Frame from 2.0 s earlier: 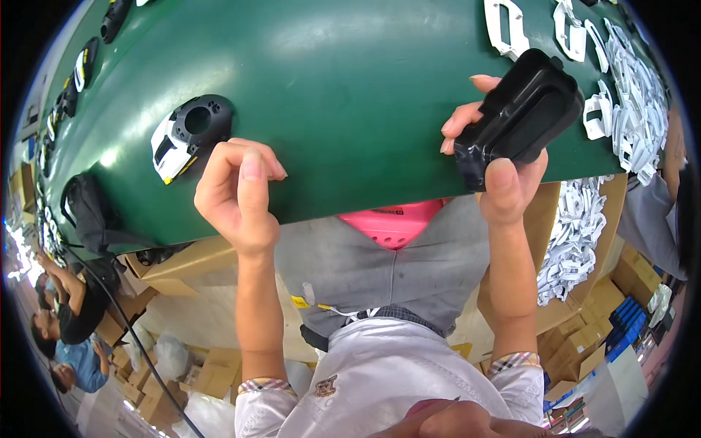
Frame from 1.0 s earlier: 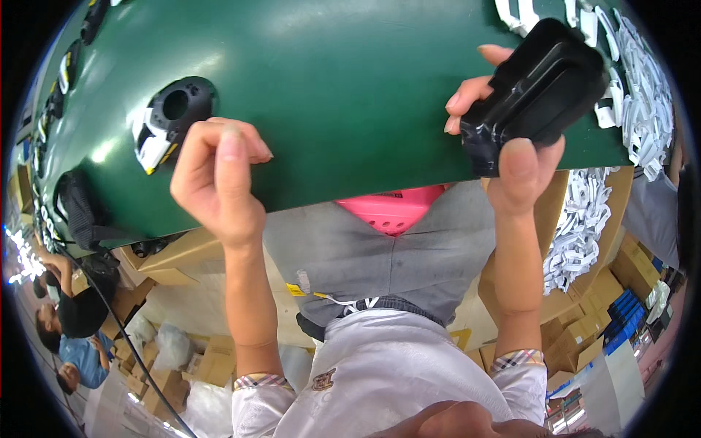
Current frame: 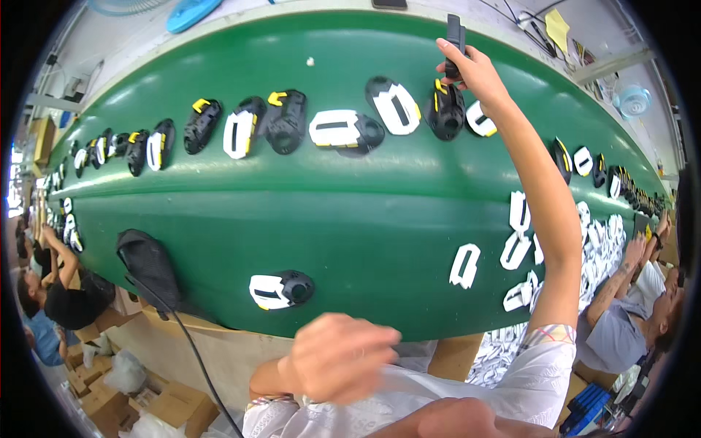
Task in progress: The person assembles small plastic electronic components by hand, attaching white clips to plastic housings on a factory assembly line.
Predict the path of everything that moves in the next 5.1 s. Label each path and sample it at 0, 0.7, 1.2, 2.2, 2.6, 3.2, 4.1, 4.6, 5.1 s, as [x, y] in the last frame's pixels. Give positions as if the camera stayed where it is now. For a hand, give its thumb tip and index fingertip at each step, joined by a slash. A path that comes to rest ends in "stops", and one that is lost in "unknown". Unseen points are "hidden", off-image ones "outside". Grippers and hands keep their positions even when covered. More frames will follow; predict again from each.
black plastic case: [453, 46] [493, 6] stops
black housing with yellow tab: [137, 151] [137, 151] [135, 150] [88, 173] [94, 160] [102, 143] [138, 219] [211, 242] [214, 250]
black housing with yellow tab: hidden hidden [96, 156] [96, 156] [102, 149] [113, 149] [146, 223] [221, 245] [223, 256]
black housing with yellow tab: [285, 120] [285, 120] [285, 120] [285, 120] [285, 120] [285, 120] [285, 120] [285, 120] [240, 125]
left hand: [378, 355]/[393, 347] [305, 308]/[303, 305] [138, 151]/[130, 149] [97, 166]/[86, 182] [103, 155]/[90, 168] [106, 144]/[97, 141] [157, 234]/[131, 195] [236, 247]/[201, 213] [243, 117]/[228, 109]
right hand: [442, 43]/[447, 56] [418, 211]/[423, 172] [373, 241]/[372, 237] [327, 225]/[324, 222] [309, 238]/[305, 237] [281, 252]/[278, 248] [281, 227]/[279, 224] [278, 190]/[278, 187] [304, 210]/[301, 203]

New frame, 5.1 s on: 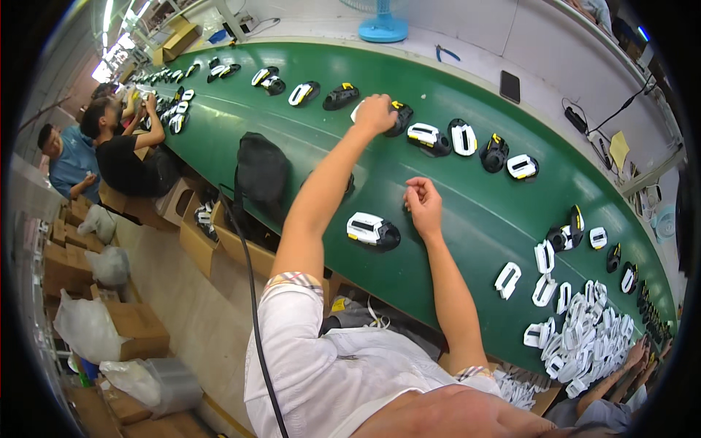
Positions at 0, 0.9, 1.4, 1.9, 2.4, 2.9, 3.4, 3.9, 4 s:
black housing with yellow tab: [342, 180] [337, 194] stops
black housing with yellow tab: [396, 117] [338, 93] [337, 100] [353, 140] [354, 144] [351, 147] [304, 156] [308, 165] [308, 165]
black housing with yellow tab: [342, 96] [336, 103] [335, 111] [354, 148] [358, 150] [357, 154] [308, 165] [306, 175] [306, 175]
left hand: [398, 115]/[390, 105] [349, 102]/[332, 84] [348, 106]/[334, 86] [355, 160]/[352, 127] [362, 158]/[363, 127] [379, 160]/[370, 129] [331, 153]/[308, 136] [357, 150]/[337, 134] [397, 137]/[383, 125]
right hand: [411, 189]/[411, 184] [398, 197]/[400, 191] [399, 198]/[401, 191] [406, 192]/[406, 187] [410, 193]/[410, 187] [415, 191]/[414, 185] [416, 189]/[415, 183] [415, 194]/[413, 188] [407, 191]/[406, 185]

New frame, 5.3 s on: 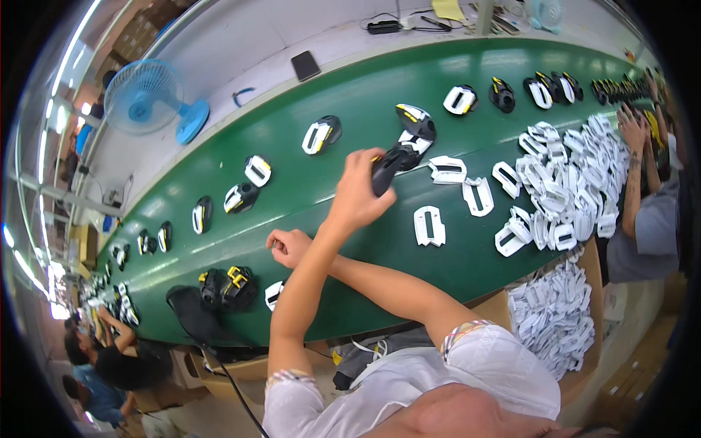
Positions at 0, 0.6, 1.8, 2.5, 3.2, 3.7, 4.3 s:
black housing with yellow tab: [387, 171] [324, 241] [334, 273] stops
white plastic clip: [429, 226] [429, 226] [354, 222] [366, 222] [357, 220] stops
left hand: [390, 189]/[381, 153] [346, 237]/[316, 208] [347, 200]/[347, 197] [359, 200]/[364, 207] [352, 195]/[358, 207] [344, 199]/[355, 210] [350, 196]/[356, 211]
right hand: [277, 250]/[275, 244] [380, 231]/[378, 212] [356, 211]/[356, 215] [367, 201]/[368, 209] [358, 199]/[359, 209] [364, 195]/[366, 212] [359, 203]/[367, 216]

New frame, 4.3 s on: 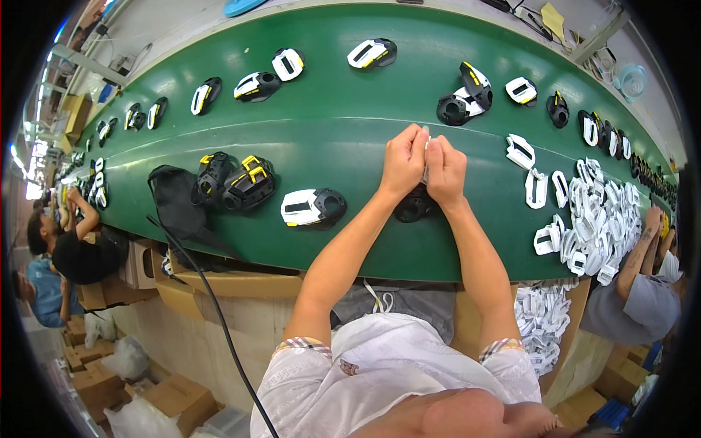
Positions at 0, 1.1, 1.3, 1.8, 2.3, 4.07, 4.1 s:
black housing with yellow tab: [414, 203] [414, 203] [426, 193] [422, 147] [425, 147] [419, 139] [419, 139]
white plastic clip: [426, 159] [442, 155] [477, 132] [446, 123] [428, 138] hidden hidden
left hand: [427, 129]/[424, 147] [430, 140]/[426, 140] [430, 206]/[416, 163] [405, 119]/[418, 119] [426, 130]/[426, 129] [411, 124]/[411, 115] [413, 125]/[412, 117]
right hand: [438, 140]/[435, 158] [467, 134]/[456, 150] [499, 129]/[491, 130] [461, 127]/[455, 117] [444, 130]/[443, 118] [428, 143]/[434, 124] [428, 143]/[435, 124]

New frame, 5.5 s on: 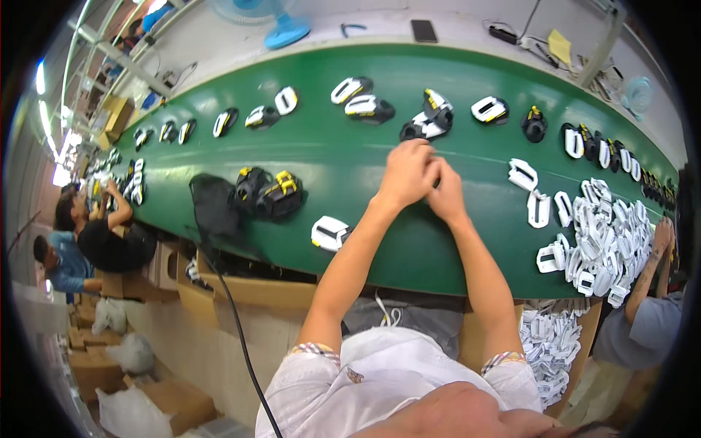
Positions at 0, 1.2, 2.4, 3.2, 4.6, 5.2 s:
black housing with white clip fitted: [333, 234] [346, 116] [311, 116] stops
black housing with yellow tab: [280, 193] [280, 193] [455, 169] hidden hidden hidden
white plastic clip: [522, 174] [522, 174] [519, 166] [440, 152] [444, 182] [444, 194]
left hand: [436, 165]/[432, 150] [373, 132]/[334, 111] [467, 187]/[447, 158] [452, 165]/[445, 162] [448, 163]/[445, 166] [447, 166]/[444, 173]
right hand: [421, 176]/[429, 160] [416, 177]/[416, 167] [515, 172]/[525, 156] [450, 159]/[448, 137] [457, 159]/[451, 157] [454, 168]/[455, 184]

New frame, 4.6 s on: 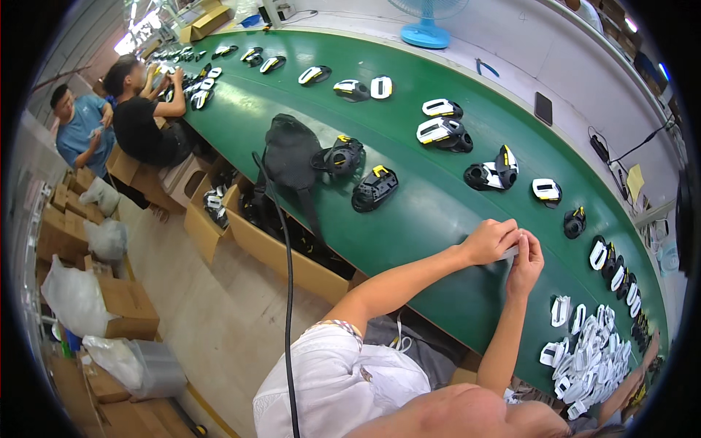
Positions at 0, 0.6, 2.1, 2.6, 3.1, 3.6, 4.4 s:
white plastic clip: [510, 251] [505, 260] [511, 250] [512, 252] [507, 235] [510, 236] [508, 243]
left hand: [521, 238]/[515, 237] [518, 239]/[511, 243] [515, 234]/[505, 244] [516, 236]/[506, 246] [492, 218]/[484, 228] [494, 216]/[483, 225] [490, 205]/[491, 201]
right hand: [527, 237]/[522, 232] [521, 243]/[513, 256] [521, 247]/[510, 253] [521, 245]/[511, 254] [497, 231]/[493, 232] [499, 228]/[492, 232] [509, 229]/[502, 232]

